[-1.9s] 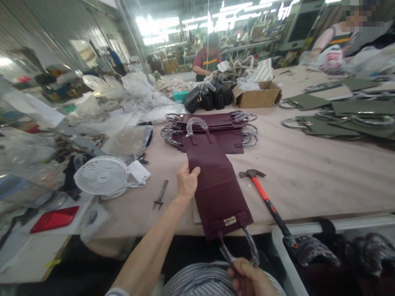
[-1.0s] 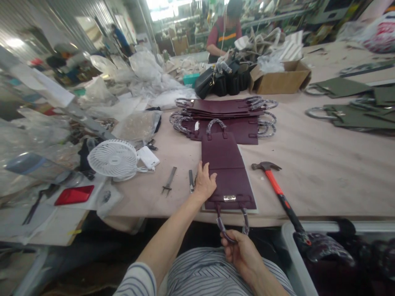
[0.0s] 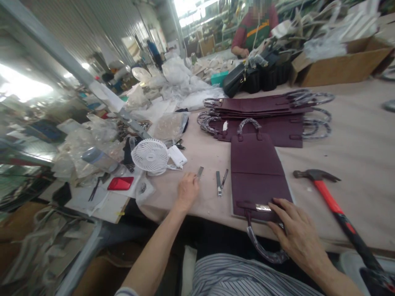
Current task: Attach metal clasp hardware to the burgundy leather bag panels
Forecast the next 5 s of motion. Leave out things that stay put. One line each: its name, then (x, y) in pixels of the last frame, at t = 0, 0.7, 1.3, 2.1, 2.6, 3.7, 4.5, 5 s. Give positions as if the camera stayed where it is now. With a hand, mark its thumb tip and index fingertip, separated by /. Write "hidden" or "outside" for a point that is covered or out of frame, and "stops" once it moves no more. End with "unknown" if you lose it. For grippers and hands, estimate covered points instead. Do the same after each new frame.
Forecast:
two-prong metal punch with taped shank: (198, 175) (197, 177) (218, 194) (221, 209) (221, 207) (224, 212) (230, 206) (236, 203)
left hand: (196, 179)/(198, 176) (198, 184)/(196, 184) (227, 197)/(225, 193) (232, 208)/(232, 203) (233, 206)/(233, 202) (234, 208)/(236, 204) (239, 205)/(243, 202) (241, 206)/(245, 203)
right hand: (271, 219)/(268, 205) (268, 216)/(266, 201) (257, 206)/(251, 195) (256, 206)/(251, 194) (256, 206)/(251, 194) (256, 206)/(251, 194) (257, 206)/(252, 194) (314, 205)/(314, 196)

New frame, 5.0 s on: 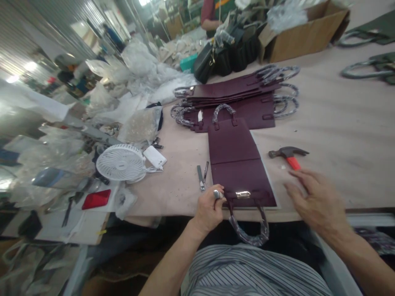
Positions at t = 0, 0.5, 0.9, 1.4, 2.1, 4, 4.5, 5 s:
claw hammer with red and black handle: (298, 171) (318, 176) (348, 182) (310, 185) (285, 187) hidden hidden (333, 178)
two-prong metal punch with taped shank: (218, 195) (223, 191) (223, 187) (224, 189) (230, 197) (222, 193) (216, 190) (210, 187)
left hand: (221, 197)/(225, 195) (222, 198)/(227, 195) (221, 198)/(226, 195) (222, 197)/(228, 195) (245, 201)/(238, 183) (222, 196)/(226, 194) unknown

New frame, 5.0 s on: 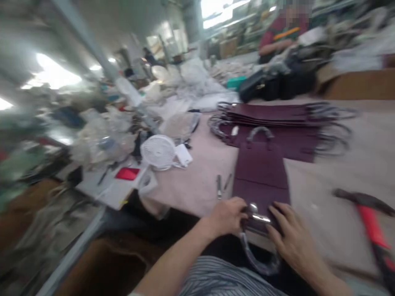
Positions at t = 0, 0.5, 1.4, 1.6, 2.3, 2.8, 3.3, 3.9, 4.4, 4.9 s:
burgundy leather bag panel with handles: (261, 183) (273, 188) (274, 186) (276, 186) (278, 188) (278, 187) (277, 187) (274, 188) stops
two-prong metal punch with taped shank: (235, 199) (230, 193) (270, 221) (273, 225) (278, 224) (278, 222) (281, 221) (276, 213) (278, 215) (284, 226)
left hand: (250, 219)/(249, 217) (246, 202)/(243, 198) (285, 229)/(287, 225) (287, 232)/(289, 229) (291, 231)/(293, 230) (290, 230)/(292, 229) (291, 229)/(294, 229) (286, 225)/(290, 225) (289, 227)/(293, 227) (294, 233)/(299, 233)
right hand: (274, 226)/(271, 210) (293, 240)/(293, 220) (307, 254)/(295, 242) (309, 254)/(297, 242) (309, 255)/(297, 243) (308, 255)/(298, 244) (308, 255)/(297, 244) (310, 263)/(290, 241) (309, 261)/(288, 241) (310, 267)/(287, 241)

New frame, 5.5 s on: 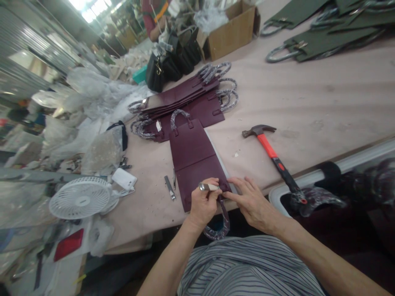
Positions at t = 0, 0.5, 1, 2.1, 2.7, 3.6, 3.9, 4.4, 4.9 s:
two-prong metal punch with taped shank: (210, 187) (208, 187) (206, 191) (201, 184) (203, 193) (205, 195) (206, 199) (206, 193) (206, 190)
left hand: (217, 189)/(218, 186) (216, 189)/(217, 187) (215, 191)/(216, 188) (210, 184)/(210, 179) (212, 191)/(212, 189) (213, 192)/(215, 191) (213, 193)/(215, 192) (214, 190)/(215, 189) (215, 190)/(216, 187)

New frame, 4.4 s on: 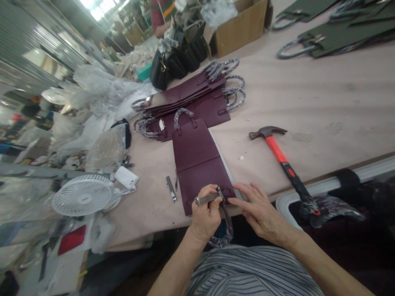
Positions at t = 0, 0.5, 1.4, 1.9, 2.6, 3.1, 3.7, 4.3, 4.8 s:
claw hammer with red and black handle: (281, 159) (281, 159) (281, 159) (280, 158) (326, 164) (308, 164) (295, 164) (268, 164) (268, 164)
two-prong metal punch with taped shank: (208, 198) (208, 195) (211, 192) (222, 187) (223, 183) (225, 184) (225, 185) (206, 183) (170, 186)
left hand: (216, 196)/(219, 194) (218, 195)/(219, 192) (220, 194)/(222, 191) (225, 194)/(227, 192) (225, 194)/(227, 194) (225, 194)/(227, 194) (225, 194)/(227, 193) (212, 184)/(214, 183) unknown
right hand: (247, 210)/(228, 201) (247, 209)/(228, 201) (248, 208)/(228, 201) (276, 176)/(279, 165) (302, 194)/(309, 207) unknown

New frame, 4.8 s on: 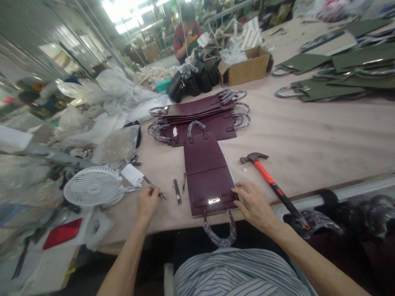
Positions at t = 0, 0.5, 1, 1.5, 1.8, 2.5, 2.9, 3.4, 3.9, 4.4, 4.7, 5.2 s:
two-prong metal punch with taped shank: (181, 186) (154, 186) stops
flat dark steel slot punch: (177, 191) (177, 191) (177, 191) (177, 191) (177, 191) (177, 191) (177, 191) (177, 191) (174, 187) (192, 190) (193, 191) (199, 195)
right hand: (237, 199)/(231, 191) (230, 198)/(224, 198) (235, 199)/(227, 201) (228, 196)/(220, 195) (231, 197)/(220, 196) (238, 204)/(225, 203) (229, 199)/(220, 196) (217, 199)/(213, 197) (218, 198)/(214, 198) (224, 198)/(216, 199) stops

